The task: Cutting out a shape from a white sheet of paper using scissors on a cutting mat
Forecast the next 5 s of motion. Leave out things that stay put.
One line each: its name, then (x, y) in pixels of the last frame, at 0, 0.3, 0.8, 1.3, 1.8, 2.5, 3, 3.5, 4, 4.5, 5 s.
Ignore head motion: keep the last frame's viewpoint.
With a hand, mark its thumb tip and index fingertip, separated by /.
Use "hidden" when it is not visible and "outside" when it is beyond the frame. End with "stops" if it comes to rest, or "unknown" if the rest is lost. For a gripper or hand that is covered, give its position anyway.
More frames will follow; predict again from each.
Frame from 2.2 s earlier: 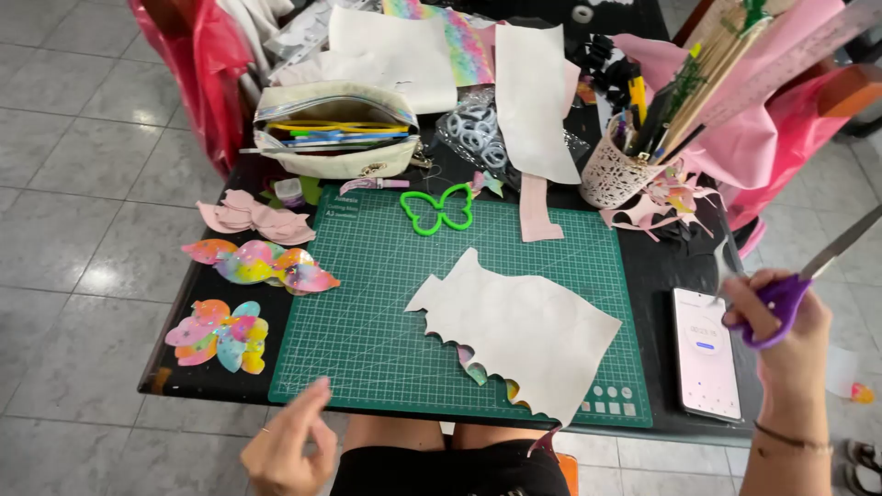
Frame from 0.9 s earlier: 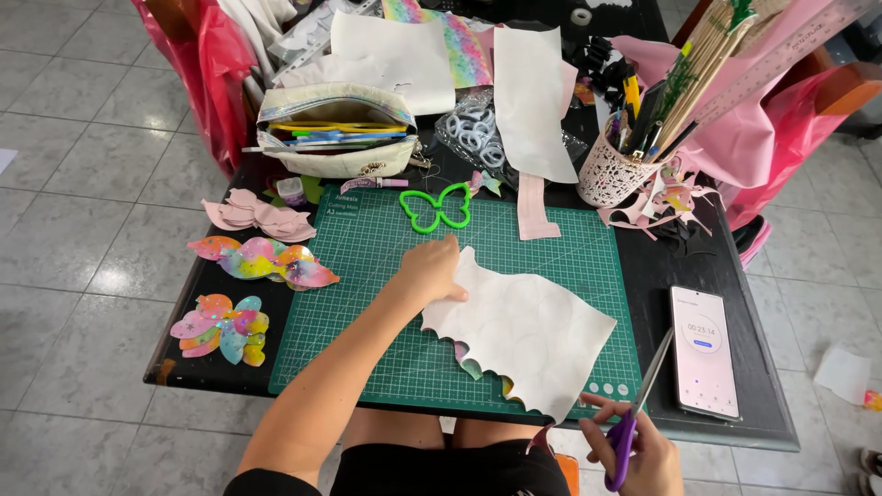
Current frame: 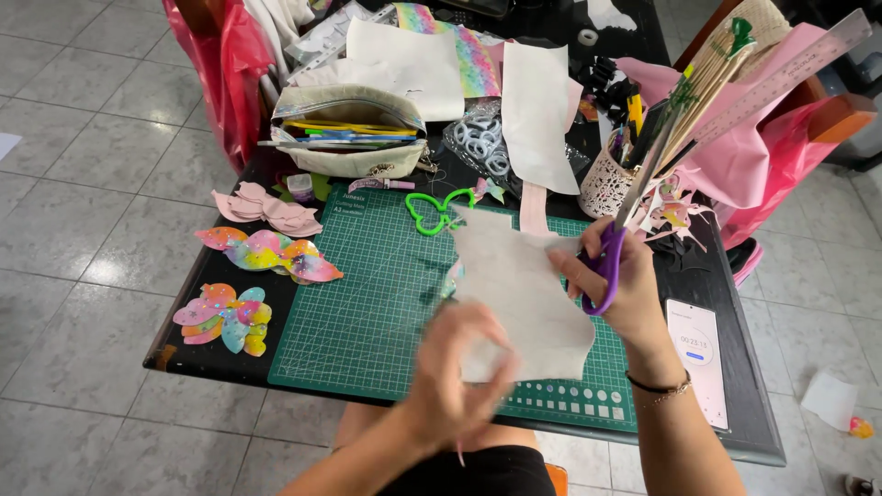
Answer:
purple-handled scissors: (619, 226) (631, 268) (616, 369) (626, 343) (619, 335) (585, 378) (566, 386) (568, 391) (571, 397) (574, 401) (575, 403)
white sheet with scalloped edge and colourful underside: (521, 296) (523, 280) (516, 322) (483, 328) (480, 348) (489, 361) (491, 370) (492, 375) (493, 380) stops
left hand: (511, 354)/(501, 346) (590, 419)/(594, 361) (529, 422)/(551, 365) (512, 350)/(509, 354) (556, 328)/(533, 301) (553, 325)/(519, 329) (554, 328)/(538, 336) (558, 332)/(519, 337) (562, 336)/(503, 326) (563, 339)/(522, 346) (565, 344)/(522, 345)
right hand: (553, 257)/(595, 259) (577, 267)/(605, 284) (548, 384)/(584, 388) (569, 344)/(594, 355) (557, 353)/(593, 354) (564, 420)/(562, 408) (547, 434)/(569, 427) (548, 437)/(577, 430) (552, 442)/(575, 436) (558, 451)/(574, 437) (553, 446)/(578, 443)

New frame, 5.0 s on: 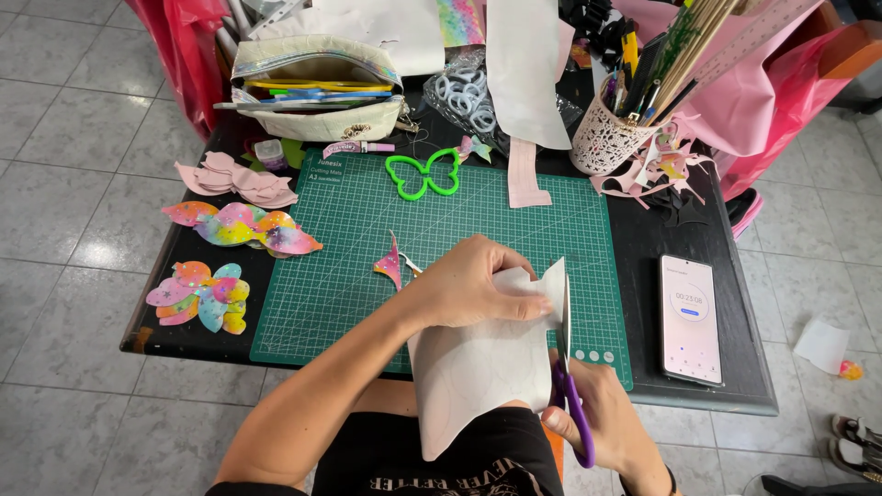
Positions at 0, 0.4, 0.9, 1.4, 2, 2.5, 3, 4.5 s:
purple-handled scissors: (565, 368) (565, 368) (567, 366) (566, 366) (565, 360) (562, 354) (567, 363) (605, 378)
white sheet with scalloped edge and colourful underside: (480, 355) (478, 358) (478, 361) (477, 361) (477, 366) (477, 369) (472, 366) (466, 372)
left hand: (552, 310)/(507, 313) (552, 316)/(504, 318) (555, 319)/(517, 322) (555, 318)/(506, 320) (559, 308)/(546, 314) (561, 315)/(549, 318) (558, 322)/(538, 324) (556, 328)/(555, 335)
right hand: (543, 412)/(569, 407) (542, 416)/(565, 405) (540, 409)/(566, 407) (534, 405)/(569, 408) (535, 402)/(544, 405) (535, 399)/(523, 383) (545, 409)/(568, 404) (588, 432)/(616, 411)

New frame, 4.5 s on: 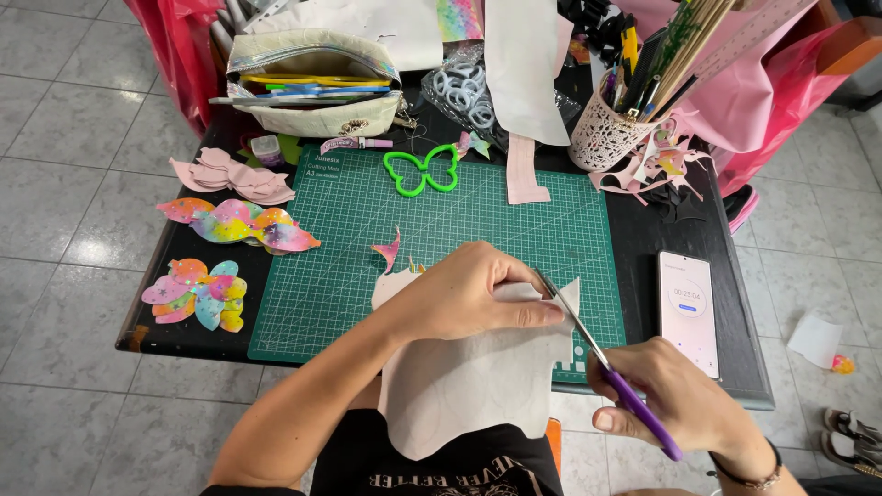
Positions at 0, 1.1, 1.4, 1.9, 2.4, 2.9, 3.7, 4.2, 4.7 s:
purple-handled scissors: (606, 369) (572, 355) (573, 355) (573, 355) (590, 354) (688, 363) (588, 297) (589, 395) (566, 421)
white sheet with scalloped edge and colourful underside: (469, 364) (471, 358) (472, 359) (470, 358) (454, 348) (452, 303) (447, 283) (449, 273) (443, 266)
left hand: (560, 320)/(557, 327) (559, 308)/(545, 318) (564, 295)/(555, 306) (560, 297)/(555, 305) (553, 311)/(530, 312) (538, 320)/(551, 252) (491, 358)/(525, 385) (521, 318)/(516, 294) (514, 307)/(520, 305)
right hand: (590, 423)/(617, 402) (545, 394)/(566, 409) (544, 394)/(567, 407) (538, 392)/(562, 409) (579, 406)/(588, 389) (669, 423)/(695, 411) (540, 330)/(571, 331) (570, 449)/(570, 441) (566, 467)/(568, 477)

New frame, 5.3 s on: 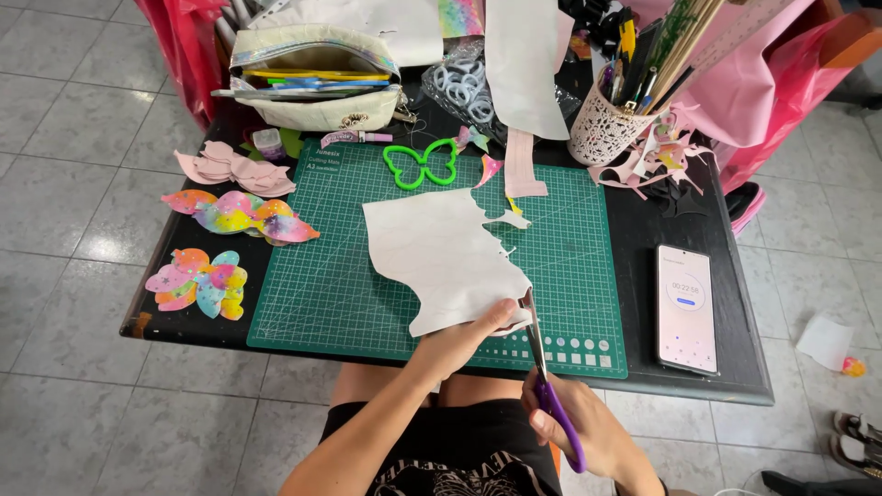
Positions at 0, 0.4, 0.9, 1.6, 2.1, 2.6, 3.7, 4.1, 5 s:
purple-handled scissors: (542, 373) (538, 363) (537, 351) (566, 351) (530, 278) (544, 316) (557, 305) (501, 314) (509, 416)
white sheet with scalloped edge and colourful underside: (444, 259) (449, 259) (449, 248) (450, 235) (405, 233) (401, 241) (467, 272) (476, 266) (481, 265)
left hand: (510, 305)/(503, 277) (512, 303)/(509, 294) (514, 293)/(525, 278) (502, 267)/(500, 251) (469, 234)/(464, 223) (433, 283)/(437, 264) (476, 345)/(485, 336) (436, 331)/(431, 324) (418, 328)/(424, 333)
right hand: (528, 414)/(536, 419) (525, 398)/(526, 407) (521, 383)/(529, 396) (556, 386)/(565, 401) (519, 291)/(537, 292) (535, 331)/(534, 315) (504, 331)/(536, 323) (483, 333)/(493, 324) (499, 462)/(509, 463)

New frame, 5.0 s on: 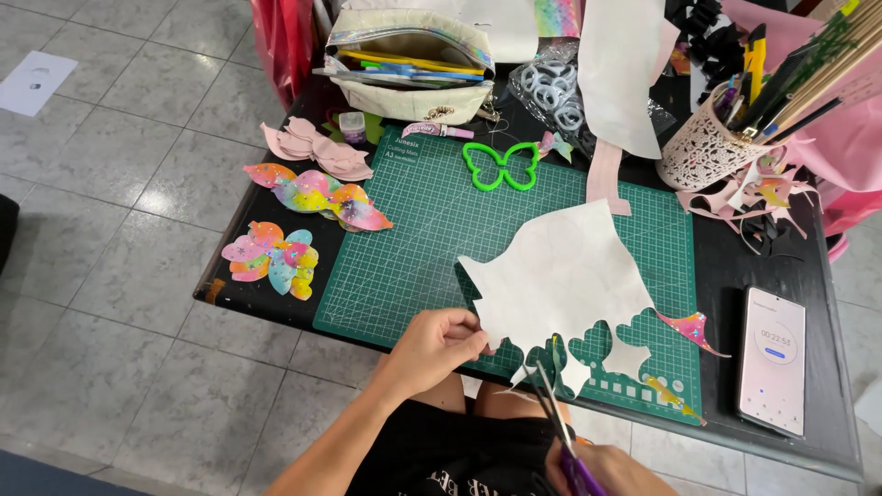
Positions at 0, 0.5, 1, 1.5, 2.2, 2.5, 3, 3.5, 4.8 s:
purple-handled scissors: (566, 444) (500, 411) (495, 412) (496, 415) (491, 414) (493, 416) (493, 419) (493, 422) (488, 425)
white sheet with scalloped edge and colourful underside: (562, 282) (550, 301) (546, 301) (546, 300) (546, 303) (546, 303) (545, 303) (543, 303) (566, 327)
left hand: (487, 338)/(491, 343) (476, 366)/(477, 375) (473, 370)/(476, 378) (473, 374)/(476, 378) (472, 371)/(471, 381) (472, 372)/(471, 380) (471, 373)/(470, 382) (472, 375)/(472, 386) (483, 388)/(477, 404)
right hand: (551, 490)/(563, 493) (493, 448)/(503, 465) (481, 446)/(494, 457) (484, 451)/(509, 461) (478, 451)/(496, 452) (479, 450)/(497, 459) (478, 453)/(501, 460) (474, 453)/(504, 464) (480, 458)/(473, 467)

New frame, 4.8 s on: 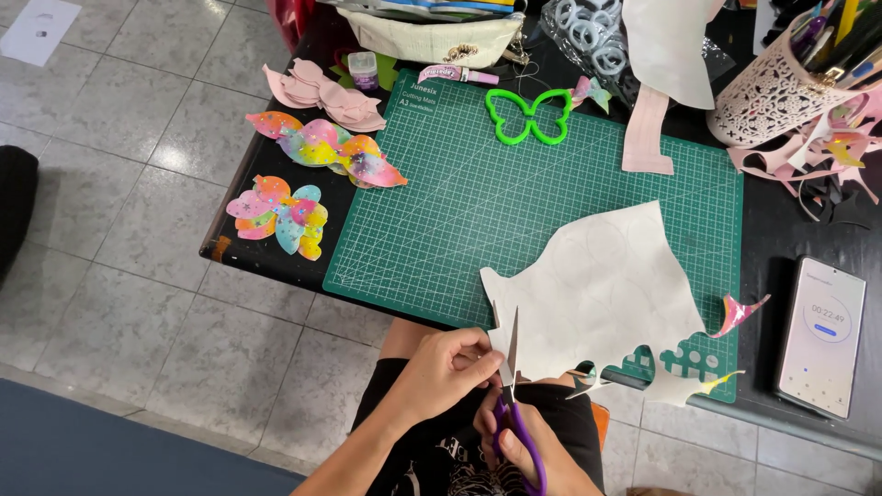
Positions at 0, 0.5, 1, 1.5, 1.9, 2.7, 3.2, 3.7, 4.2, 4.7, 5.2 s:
purple-handled scissors: (509, 397) (517, 399) (515, 397) (511, 393) (514, 395) (526, 396) (531, 400) (536, 400) (538, 399) (510, 391) (509, 393)
white sheet with scalloped edge and colourful underside: (598, 296) (601, 296) (590, 281) (589, 278) (588, 278) (579, 283) (574, 288) (570, 290) (568, 289) (572, 286) (576, 284)
left hand: (503, 358)/(497, 374) (507, 352)/(501, 353) (509, 355)/(506, 360) (511, 365)/(510, 375) (508, 360)/(509, 375) (498, 357)/(500, 374) (493, 359)/(498, 370) (492, 365)/(492, 373) (490, 363)/(494, 369) (490, 352)/(495, 358) (488, 350)/(493, 360)
right hand: (500, 432)/(490, 437) (514, 435)/(496, 442) (508, 432)/(490, 435) (502, 428)/(487, 433) (506, 426)/(499, 437) (520, 436)/(535, 444) (529, 442)/(551, 440) (534, 449)/(572, 435) (530, 451)/(576, 434) (497, 436)/(510, 445) (493, 430)/(510, 444)

